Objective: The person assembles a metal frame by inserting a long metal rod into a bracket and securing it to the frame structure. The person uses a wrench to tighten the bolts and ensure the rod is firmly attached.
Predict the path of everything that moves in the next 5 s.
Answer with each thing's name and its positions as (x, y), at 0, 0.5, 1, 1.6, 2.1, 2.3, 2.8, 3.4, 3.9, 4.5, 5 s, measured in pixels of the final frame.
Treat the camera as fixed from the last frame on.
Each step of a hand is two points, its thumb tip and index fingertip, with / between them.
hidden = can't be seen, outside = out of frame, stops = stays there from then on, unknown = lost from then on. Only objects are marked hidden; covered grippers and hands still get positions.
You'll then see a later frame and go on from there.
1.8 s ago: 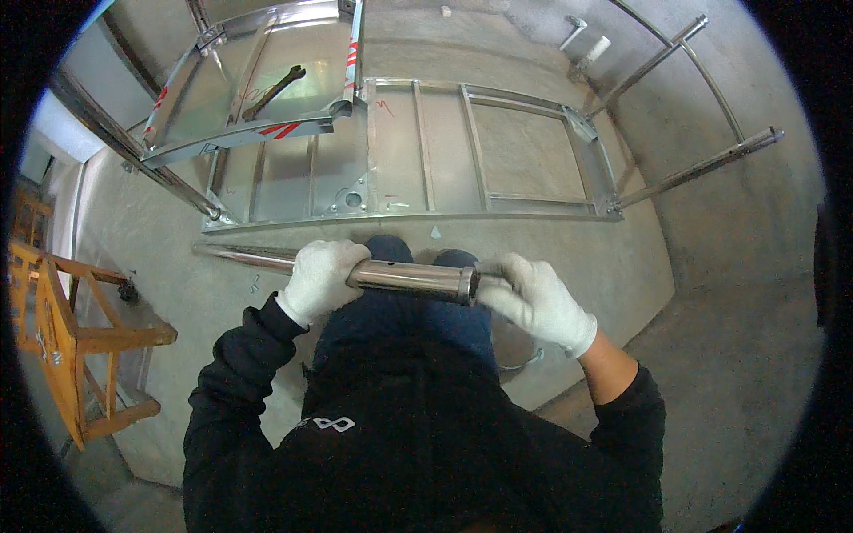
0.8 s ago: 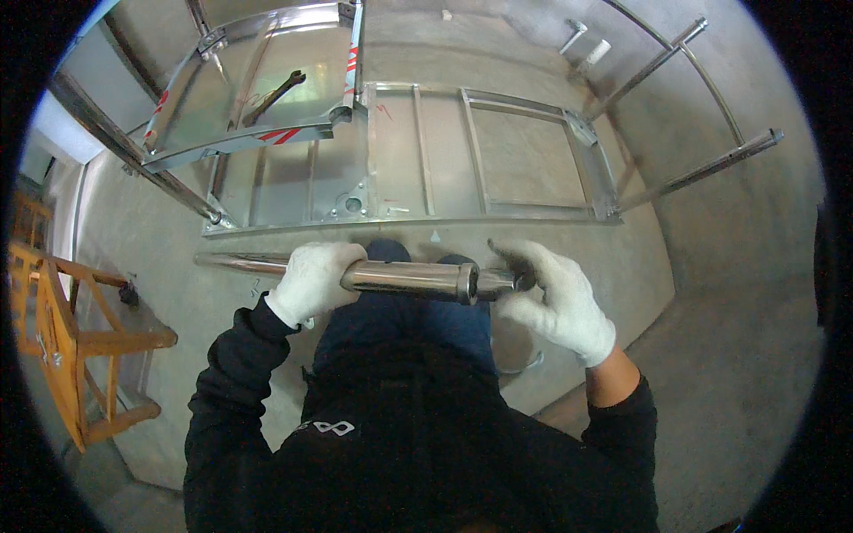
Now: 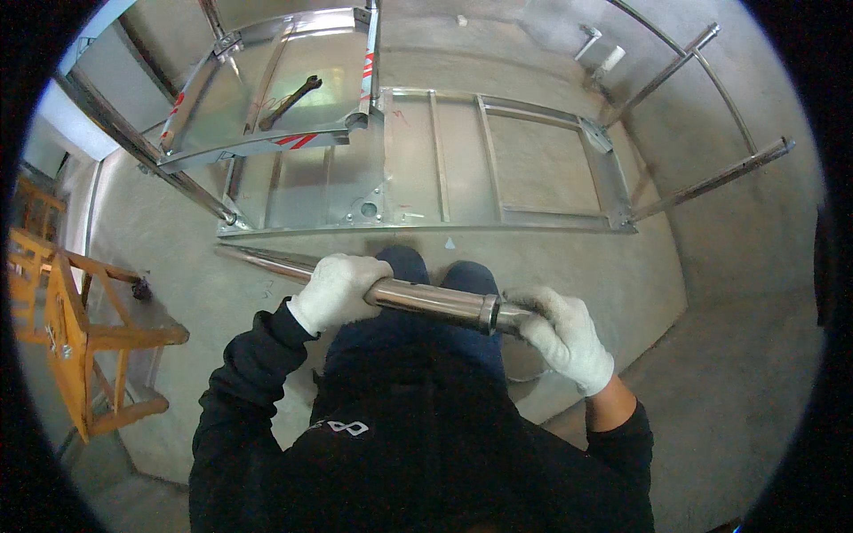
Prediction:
long shiny steel tube: (373, 290) (373, 290) (375, 288) (377, 288) (341, 264) (320, 262) (263, 236) (226, 226) (288, 276) (273, 254) (252, 275)
short cylindrical steel end plug: (507, 317) (509, 315) (507, 312) (508, 313) (494, 294) (473, 304) (444, 285) hidden hidden hidden hidden
left hand: (374, 305)/(383, 282) (375, 306)/(383, 284) (376, 305)/(386, 280) (376, 308)/(387, 281) (368, 279)/(371, 263) (349, 281)/(354, 265) (331, 254)/(330, 251) (299, 251)/(300, 247) (321, 303)/(325, 281) (387, 298)/(393, 283) (417, 302)/(418, 295)
right hand: (513, 339)/(514, 294) (514, 341)/(515, 298) (514, 339)/(517, 295) (510, 331)/(518, 279) (485, 309)/(488, 293) (465, 315)/(469, 285) (438, 295)/(437, 277) (398, 319)/(395, 295) (435, 277)/(432, 259) (453, 332)/(450, 306) (427, 312)/(427, 297)

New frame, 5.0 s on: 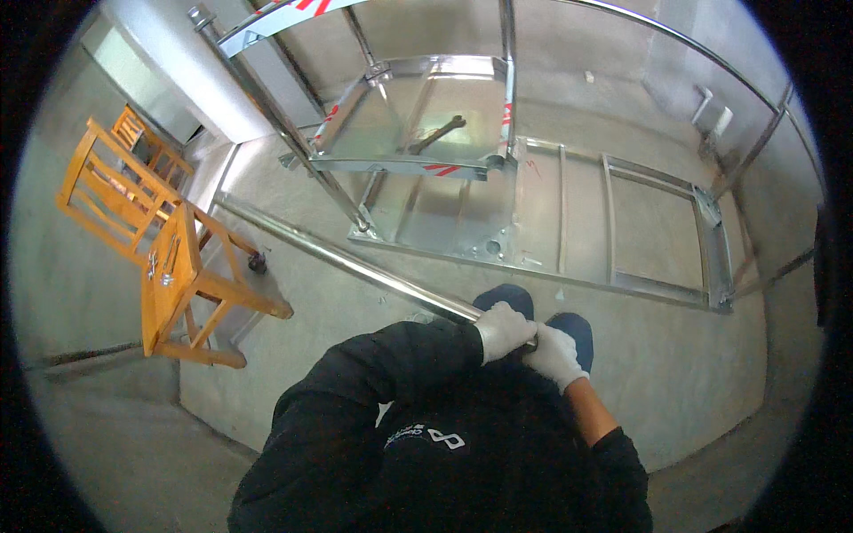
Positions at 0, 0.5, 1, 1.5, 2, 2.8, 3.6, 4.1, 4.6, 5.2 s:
long shiny steel tube: (376, 276) (396, 258) (581, 296) (575, 293) (562, 292) (556, 271) (558, 265) (564, 292) (548, 322) (547, 299)
short cylindrical steel end plug: hidden hidden (632, 298) (632, 295) (621, 292) (593, 261) (585, 258) (587, 288) (604, 312) (633, 300)
left hand: (518, 337)/(521, 332) (527, 326)/(531, 314) (581, 326)/(582, 296) (572, 308)/(579, 277) (559, 310)/(572, 275) (574, 304)/(581, 237) (566, 285)/(581, 240) (577, 327)/(597, 267) (566, 353)/(574, 310) (562, 326)/(569, 281)
right hand: (525, 350)/(528, 336) (553, 328)/(559, 315) (628, 320)/(639, 276) (617, 319)/(623, 270) (601, 316)/(617, 263) (609, 309)/(616, 265) (581, 306)/(570, 286) (596, 311)/(586, 282) (598, 325)/(608, 279) (668, 303)/(644, 260)

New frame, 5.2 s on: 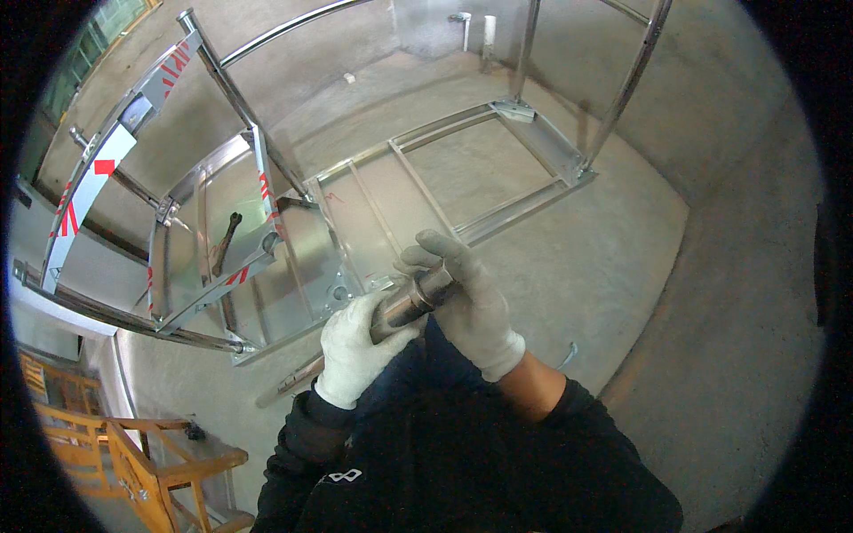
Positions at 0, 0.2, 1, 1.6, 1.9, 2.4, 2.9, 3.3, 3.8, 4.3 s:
short cylindrical steel end plug: (435, 284) (429, 275) (432, 267) (432, 269) (433, 266) (436, 266) (438, 265) (438, 265) (435, 266) (435, 274)
right hand: (468, 263)/(426, 237) (462, 259)/(422, 234) (399, 299)/(400, 244) (400, 306)/(397, 246) (416, 289)/(409, 238) (463, 232)/(424, 225) (433, 258)/(426, 227) (466, 232)/(423, 227) (466, 233)/(421, 226) (454, 244)/(425, 226)

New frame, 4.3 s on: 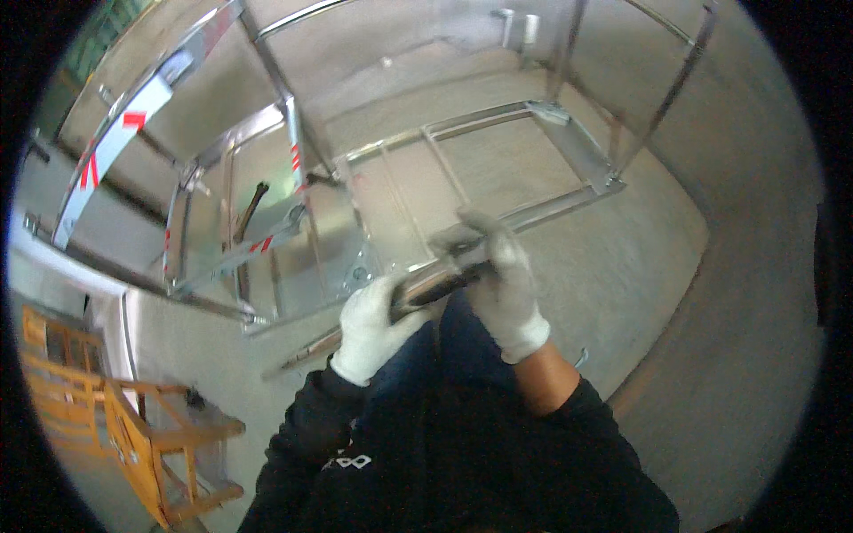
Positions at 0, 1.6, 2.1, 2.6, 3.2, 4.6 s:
long shiny steel tube: (396, 304) (389, 344) (410, 364) (409, 334) (443, 344) (464, 286)
short cylindrical steel end plug: (469, 264) (502, 248) (494, 234) (486, 223) (532, 255) (502, 243)
left hand: (429, 316)/(408, 274) (418, 346)/(402, 329) (426, 403)/(430, 378) (425, 358)/(415, 338) (484, 373)/(491, 344) (487, 293)/(465, 256)
right hand: (493, 236)/(463, 214) (495, 221)/(495, 231) (479, 247)/(477, 245) (465, 216)/(463, 217) (500, 294)/(504, 275) (484, 212)/(479, 211)

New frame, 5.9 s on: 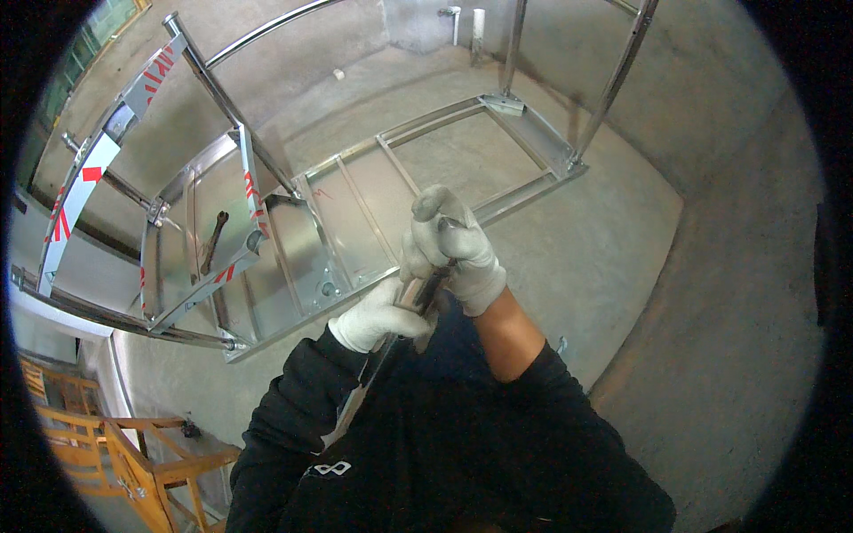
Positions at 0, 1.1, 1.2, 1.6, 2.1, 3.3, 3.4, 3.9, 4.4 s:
long shiny steel tube: (389, 341) (414, 287) (414, 285) (412, 280) (407, 279) (363, 382) (354, 388) (447, 298) (491, 183)
short cylindrical steel end plug: (444, 240) (436, 253) (433, 248) (428, 244) (421, 239) (502, 309) stops
left hand: (423, 332)/(441, 300) (443, 298)/(434, 278) (442, 296)/(432, 273) (440, 297)/(434, 275) (436, 293)/(427, 267) (435, 340)/(414, 311) (384, 327)/(380, 314) (340, 387)/(314, 378) (341, 389)/(322, 381)
right hand: (429, 225)/(418, 212) (423, 212)/(429, 209) (419, 210)/(425, 207) (418, 205)/(427, 202) (407, 201)/(413, 197) (467, 341)/(457, 310) (412, 353)/(404, 341) (542, 113)/(568, 73) outside

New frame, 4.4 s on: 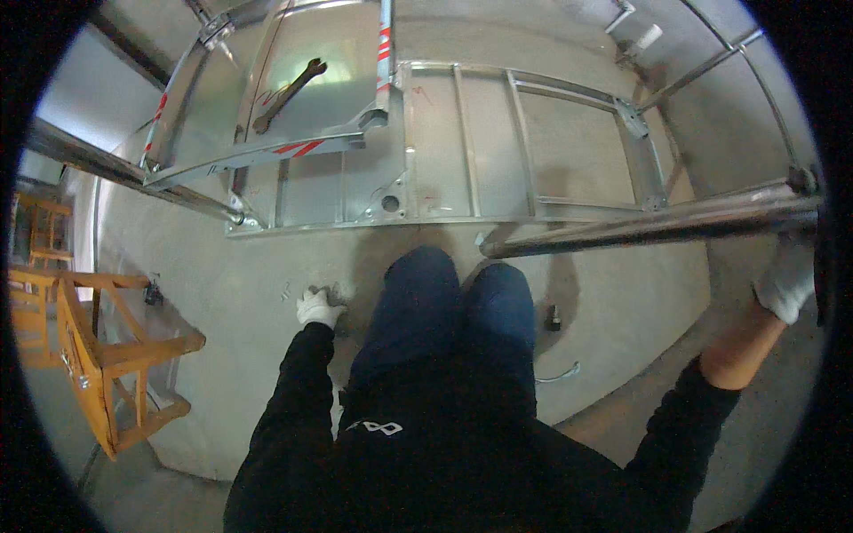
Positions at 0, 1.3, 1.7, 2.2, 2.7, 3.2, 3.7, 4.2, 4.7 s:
long shiny steel tube: (653, 227) (524, 229) (537, 254) (579, 251) (555, 238) (508, 251) (512, 258) (519, 261) (513, 249)
triangular metal bracket plate with hole: (329, 298) (221, 155) (234, 164) (186, 146) (186, 189) (266, 144) (260, 158) (319, 236) (404, 322)
left hand: (343, 311)/(323, 293) (227, 184)/(233, 136) (246, 191)/(233, 137) (185, 162)/(178, 139) (201, 197)/(195, 167) (225, 173)/(258, 138) (245, 181)/(259, 112) (328, 278)/(323, 130) (384, 259)/(408, 212)

